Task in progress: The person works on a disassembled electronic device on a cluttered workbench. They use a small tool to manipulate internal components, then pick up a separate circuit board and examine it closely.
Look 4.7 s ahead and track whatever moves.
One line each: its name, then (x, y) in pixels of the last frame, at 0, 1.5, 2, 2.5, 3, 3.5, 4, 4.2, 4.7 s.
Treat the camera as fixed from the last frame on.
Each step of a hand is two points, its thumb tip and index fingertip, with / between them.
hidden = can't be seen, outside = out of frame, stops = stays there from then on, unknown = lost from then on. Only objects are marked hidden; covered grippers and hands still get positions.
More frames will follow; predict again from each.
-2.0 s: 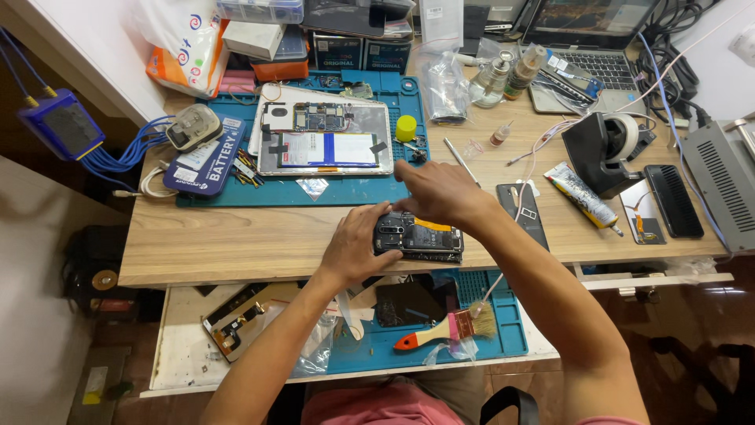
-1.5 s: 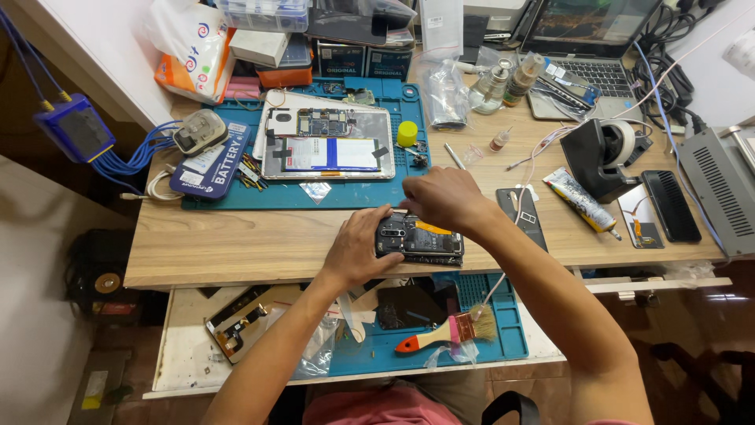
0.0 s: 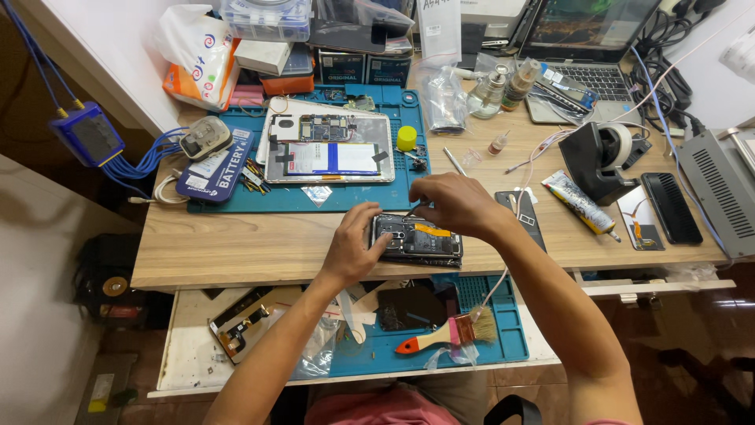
small precision screwdriver: (415, 208) (392, 209) (395, 204) (398, 204) (401, 203) (403, 203) (405, 203) (407, 205) (398, 205)
left hand: (390, 235)/(382, 212) (387, 232)/(385, 230) (387, 232)/(386, 231) (374, 220)/(378, 218) (364, 216)/(367, 228) (368, 221)/(369, 220) (370, 217)/(370, 220) (372, 218)/(371, 219) (369, 217)/(370, 214)
right hand: (419, 211)/(413, 202) (394, 211)/(391, 195) (395, 209)/(383, 193) (400, 206)/(382, 189) (400, 209)/(388, 189) (400, 209)/(388, 187) (404, 211)/(393, 188) (406, 209)/(398, 195) (393, 209)/(391, 198)

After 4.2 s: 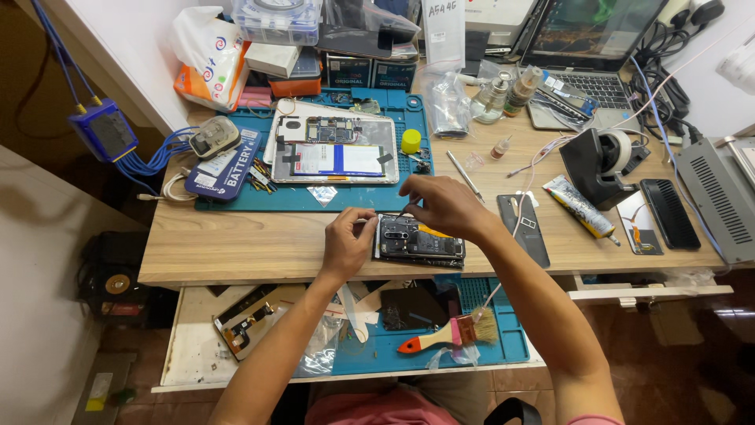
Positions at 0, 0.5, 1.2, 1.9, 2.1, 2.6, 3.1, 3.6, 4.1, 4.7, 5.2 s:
small precision screwdriver: (412, 204) (404, 203) (423, 216) (429, 217) (412, 217) (401, 215) (388, 207) (388, 208) (391, 207) (396, 206) (400, 205)
left hand: (377, 217)/(375, 218) (374, 216)/(375, 213) (351, 231)/(352, 228) (355, 272)/(351, 275) (382, 252)/(377, 252) (383, 250)/(381, 250) (383, 249)/(379, 249) (384, 246)/(380, 247) (377, 239)/(375, 240) stops
right hand: (410, 208)/(403, 195) (398, 208)/(396, 197) (423, 218)/(420, 208) (424, 220)/(424, 212) (406, 217)/(405, 212) (399, 214)/(396, 211) (389, 202)/(385, 190) (389, 200)/(386, 189) (392, 202)/(388, 190) (398, 214)/(382, 187) (394, 213)/(384, 190)

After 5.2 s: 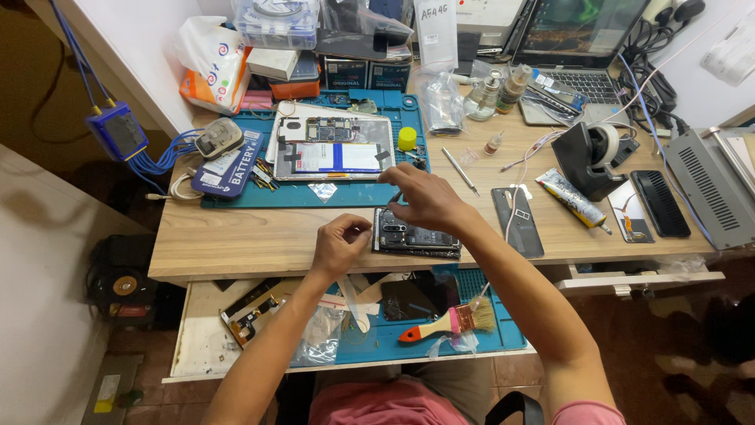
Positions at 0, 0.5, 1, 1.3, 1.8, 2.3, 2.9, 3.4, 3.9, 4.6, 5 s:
small precision screwdriver: (396, 197) (408, 199) (491, 201) (567, 218) (627, 253) (593, 245) (574, 243) (468, 222) (418, 212) (407, 208) (408, 209)
left hand: (372, 233)/(373, 228) (371, 218)/(374, 210) (452, 208)/(452, 200) (510, 209)/(511, 204) (522, 230)/(522, 229) (521, 220)/(524, 212) (526, 229)/(527, 225) (412, 237)/(407, 204) (387, 247)/(383, 211) stops
right hand: (391, 205)/(381, 183) (405, 202)/(401, 187) (489, 202)/(491, 189) (562, 217)/(567, 208) (627, 246)/(633, 248) (590, 239)/(595, 240) (572, 241)/(578, 239) (459, 222)/(460, 218) (414, 214)/(413, 210) (403, 211)/(409, 208) (404, 209)/(410, 208)

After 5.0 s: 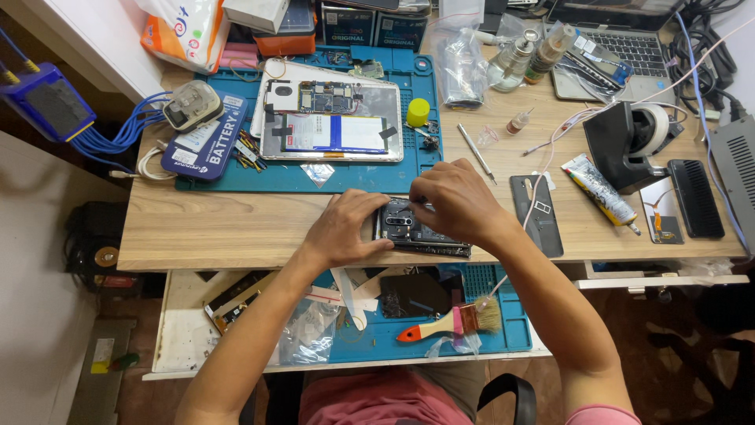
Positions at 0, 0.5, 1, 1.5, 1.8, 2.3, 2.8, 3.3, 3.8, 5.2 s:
small precision screwdriver: (419, 204) (417, 203) (405, 199) (407, 202) (410, 201) (413, 201) (414, 202) (414, 199) (411, 201) (391, 200)
left hand: (394, 245)/(388, 202) (394, 245)/(388, 202) (395, 246)/(388, 202) (396, 246)/(388, 201) (396, 247)/(388, 202) (396, 248)/(388, 201) (391, 234)/(387, 199) (382, 223)/(383, 206) (374, 209)/(372, 209) (381, 214)/(374, 217)
right hand: (413, 204)/(422, 203) (413, 203)/(421, 203) (406, 200)/(396, 195) (410, 211)/(393, 188) (408, 212)/(396, 185) (408, 212)/(400, 184) (405, 213)/(403, 186) (414, 206)/(411, 193) (407, 206)/(407, 201) (398, 199)/(389, 185)

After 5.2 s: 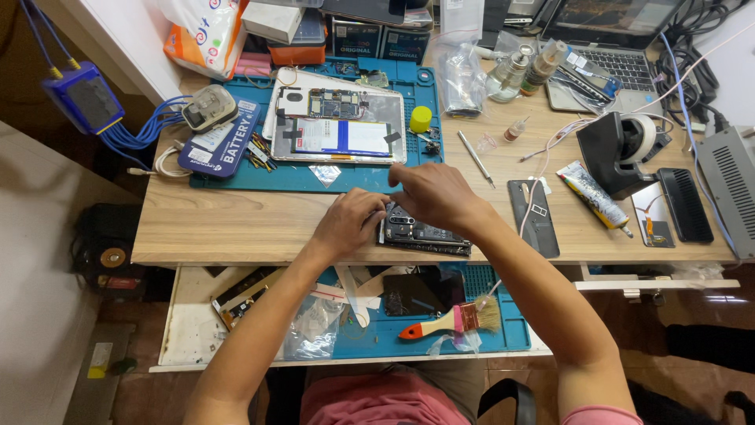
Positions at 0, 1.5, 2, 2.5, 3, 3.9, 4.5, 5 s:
small precision screwdriver: (396, 197) (406, 195) (412, 197) (418, 199) (418, 201) (428, 203) (425, 217) (408, 213)
right hand: (402, 196)/(394, 183) (405, 204)/(394, 181) (408, 202)/(405, 188) (412, 202)/(415, 197) (412, 203)/(411, 202) (418, 204)/(418, 200) (420, 218)/(422, 216) (411, 215)/(404, 212)

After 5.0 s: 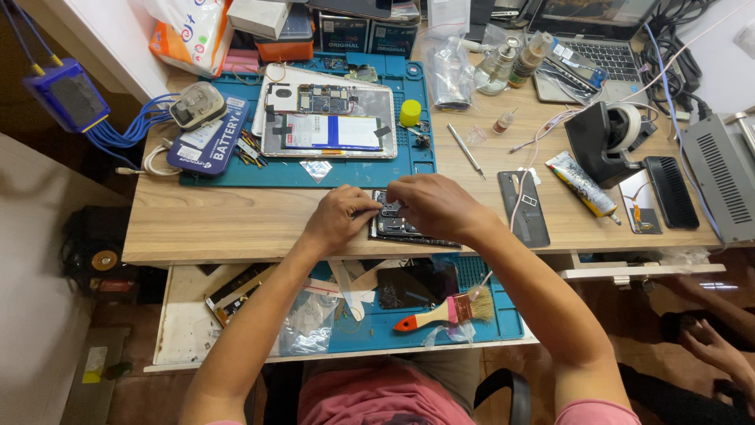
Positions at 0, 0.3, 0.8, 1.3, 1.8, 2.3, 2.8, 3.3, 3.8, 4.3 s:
small precision screwdriver: (399, 205) (398, 205) (403, 204) (409, 202) (413, 205) (421, 207) (561, 214) (584, 228) (599, 229) (451, 227)
left hand: (376, 212)/(382, 209) (377, 212)/(381, 208) (377, 211)/(382, 208) (376, 211)/(382, 208) (376, 211)/(382, 208) (377, 207)/(381, 204) (481, 206)/(486, 202) (528, 222)/(538, 206) (528, 217)/(527, 210) (374, 218)/(377, 202)
right hand: (402, 207)/(395, 204) (402, 214)/(387, 193) (399, 212)/(393, 191) (404, 213)/(400, 184) (404, 213)/(403, 195) (417, 214)/(414, 202) (552, 214)/(561, 203) (580, 227)/(588, 223) (590, 223)/(602, 221) (441, 225)/(440, 220)

